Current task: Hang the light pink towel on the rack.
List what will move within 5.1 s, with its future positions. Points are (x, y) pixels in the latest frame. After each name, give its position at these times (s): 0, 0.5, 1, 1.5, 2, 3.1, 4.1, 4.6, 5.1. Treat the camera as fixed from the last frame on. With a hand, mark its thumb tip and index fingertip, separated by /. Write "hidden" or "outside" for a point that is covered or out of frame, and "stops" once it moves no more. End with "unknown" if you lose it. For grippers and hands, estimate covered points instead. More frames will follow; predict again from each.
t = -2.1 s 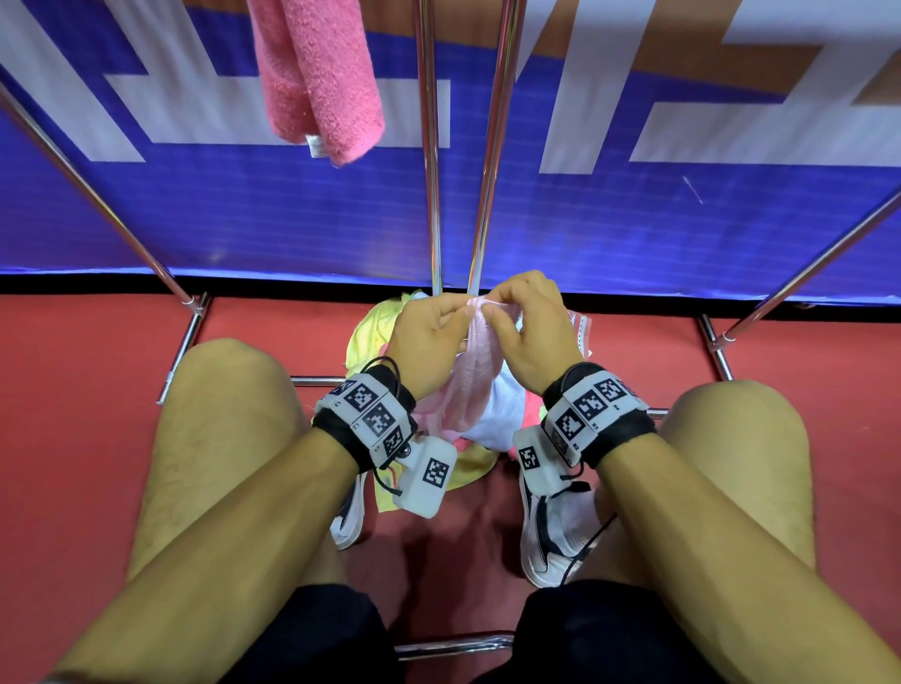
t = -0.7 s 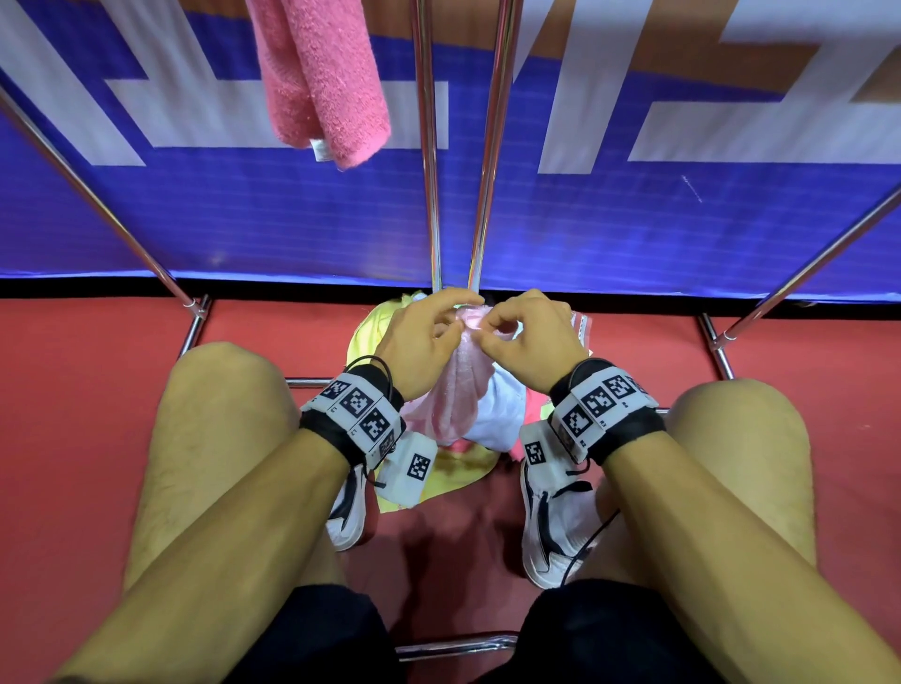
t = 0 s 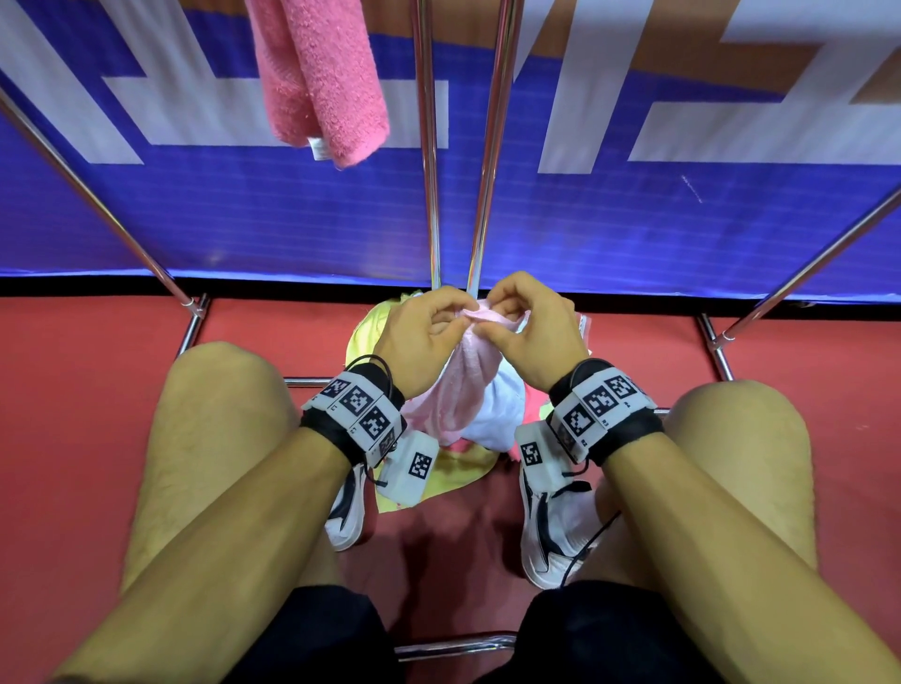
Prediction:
light pink towel: (462, 377) (464, 380) (454, 371) (458, 353) (478, 254) outside outside outside outside
left hand: (465, 319)/(477, 313) (483, 325)/(477, 325) (459, 311)/(463, 297) (447, 285)/(451, 289) (457, 54)/(469, 56) unknown
right hand: (476, 326)/(486, 309) (473, 323)/(477, 325) (481, 331)/(491, 333) (482, 308)/(499, 309) (529, 82)/(538, 87) unknown

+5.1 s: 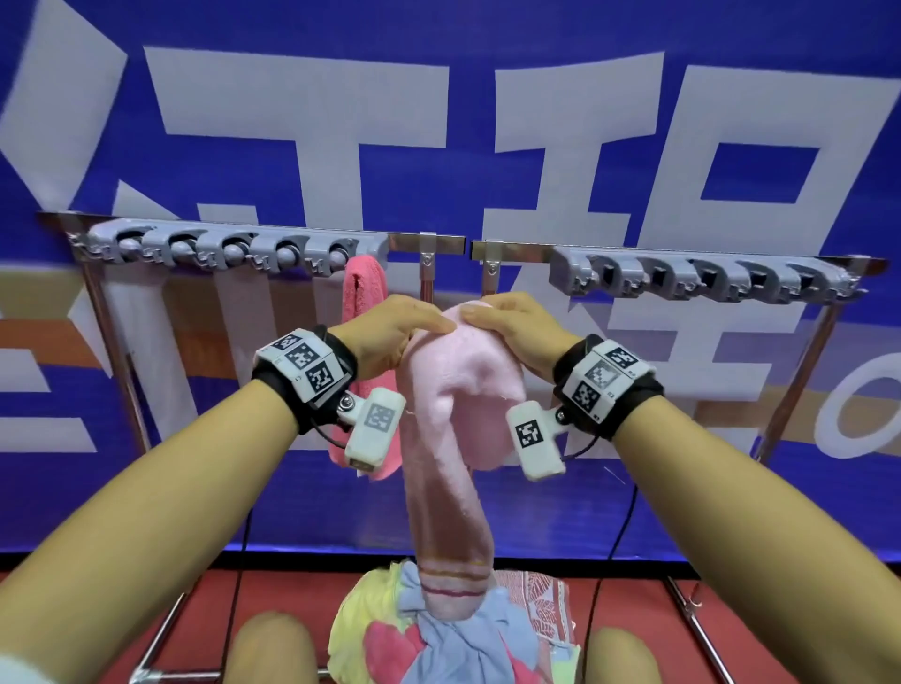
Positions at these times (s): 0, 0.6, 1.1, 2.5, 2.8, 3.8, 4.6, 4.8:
light pink towel: (448, 423) (444, 395) (434, 388) (336, 323) (336, 357) (328, 380) (326, 449) (326, 449)
left hand: (451, 332)/(449, 343) (473, 326)/(482, 328) (405, 325)/(418, 319) (278, 273)/(292, 246) (296, 277)/(303, 250) (358, 291)/(348, 252) (474, 471)/(465, 420) (473, 500)/(463, 453)
right hand: (462, 310)/(451, 324) (493, 328)/(470, 319) (452, 323)/(428, 319) (332, 238)/(332, 237) (335, 260)/(325, 253) (375, 306)/(382, 265) (476, 480)/(478, 420) (477, 515)/(481, 460)

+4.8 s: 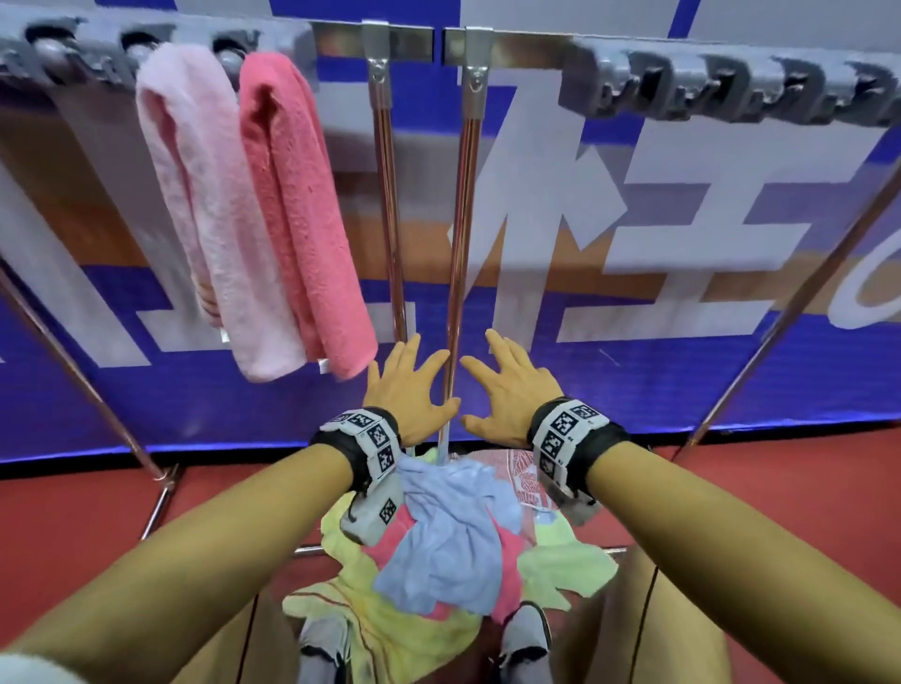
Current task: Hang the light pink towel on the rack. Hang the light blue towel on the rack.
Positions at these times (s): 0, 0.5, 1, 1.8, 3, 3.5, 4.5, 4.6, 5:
light blue towel: (448, 536) (448, 536) (448, 536) (418, 466) (444, 644) (440, 609) (440, 636) (438, 636) (462, 678)
left hand: (458, 399)/(444, 347) (432, 433)/(422, 403) (424, 435)/(414, 418) (418, 439)/(416, 443) (423, 560)/(433, 560) (437, 585)/(452, 562) (415, 535)/(413, 554) (402, 525)/(396, 548) (479, 610)/(473, 586)
right hand: (462, 417)/(466, 354) (463, 483)/(465, 441) (437, 502)/(434, 482) (432, 435)/(437, 419) (460, 595)/(457, 575) (455, 608)/(454, 556) (466, 626)/(486, 632) (464, 615)/(492, 620) (465, 610)/(463, 599)

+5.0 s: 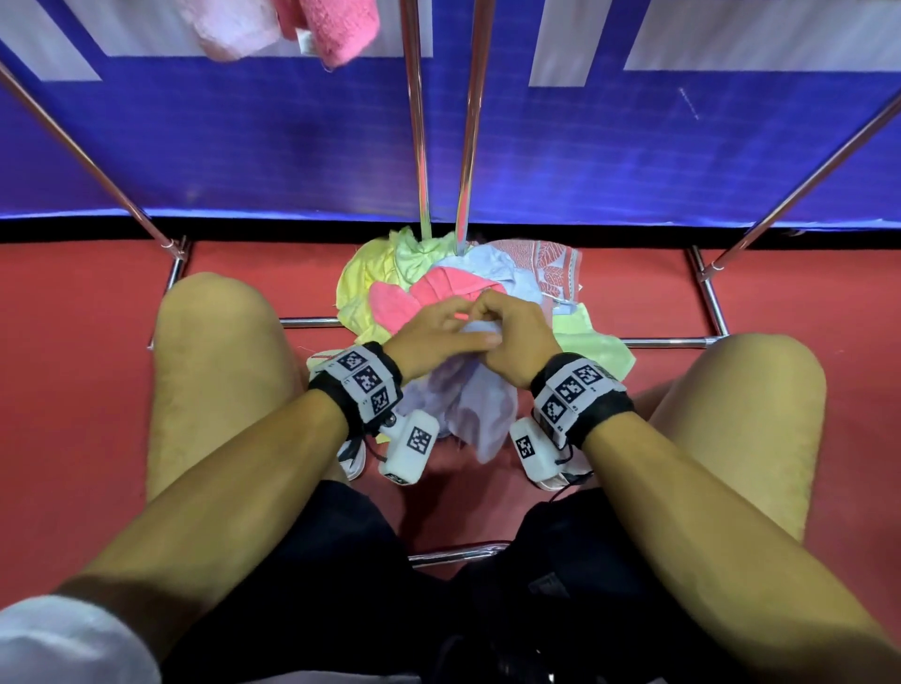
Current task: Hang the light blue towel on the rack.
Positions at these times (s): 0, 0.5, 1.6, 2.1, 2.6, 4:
light blue towel: (467, 392) (454, 346) (440, 334) (449, 329) (458, 358) (458, 369)
left hand: (490, 341)/(486, 322) (444, 275)/(456, 286) (343, 232)/(350, 235) (350, 256)/(353, 246) (460, 318)/(474, 287) (475, 329)/(483, 309)
right hand: (475, 344)/(474, 332) (461, 346)/(480, 349) (520, 325)/(543, 326) (540, 264)/(567, 282) (493, 320)/(475, 305) (474, 311)/(487, 318)

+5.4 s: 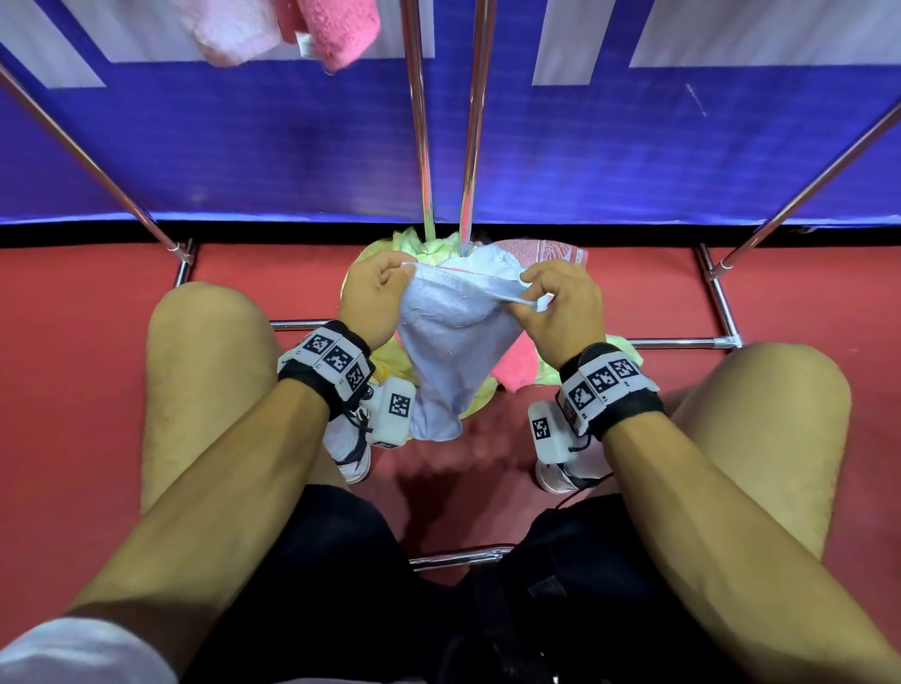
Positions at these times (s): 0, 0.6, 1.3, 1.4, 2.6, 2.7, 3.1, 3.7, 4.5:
light blue towel: (450, 336) (452, 332) (464, 353) (460, 367) (458, 370) (459, 371) (457, 374) (457, 350) (467, 96)
left hand: (408, 267)/(417, 270) (401, 255)/(412, 255) (445, 290)/(446, 295) (464, 307)/(464, 312) (476, 307)/(486, 297) (472, 307)/(485, 295) (474, 324)/(484, 300) (461, 288)/(471, 280) outside
right hand: (512, 305)/(527, 307) (514, 294)/(539, 291) (504, 309)/(517, 296) (486, 326)/(491, 306) (481, 320)/(486, 322) (483, 318)/(486, 321) (483, 312)/(487, 317) (491, 311)/(492, 316) outside

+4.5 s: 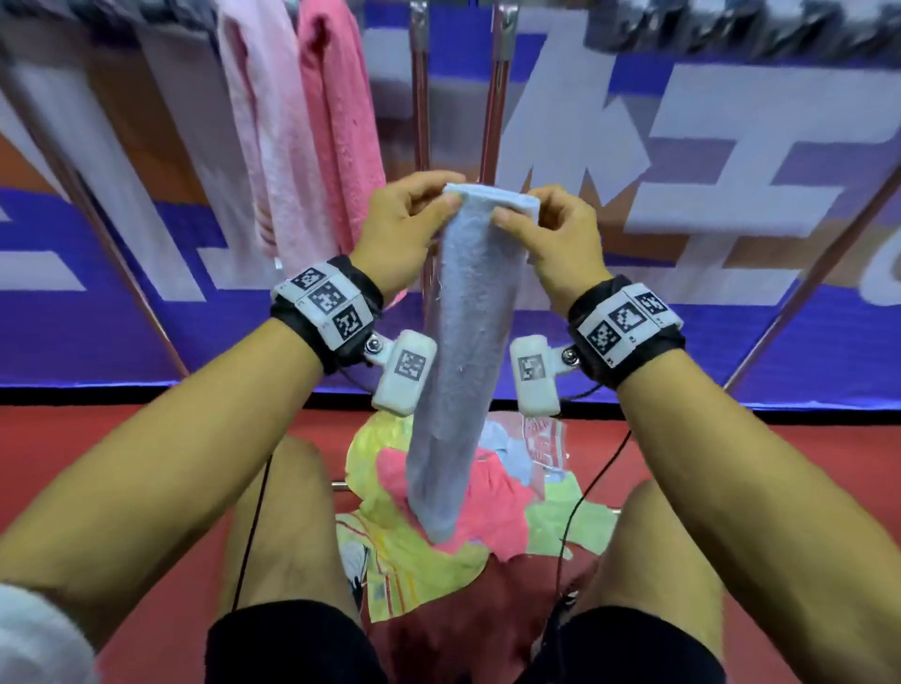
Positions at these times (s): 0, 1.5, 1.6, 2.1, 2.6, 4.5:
light blue towel: (463, 360) (420, 220) (404, 218) (374, 112) (335, 182) (189, 91)
left hand: (454, 200)/(464, 188) (456, 28)/(474, 52) (451, 20)/(466, 60) (377, 28)/(401, 54) (317, 10)/(346, 49) (154, 40)/outside
right hand: (494, 216)/(520, 220) (451, 6)/(451, 31) (431, 1)/(409, 65) outside/(492, 6) (308, 20)/(312, 74) outside

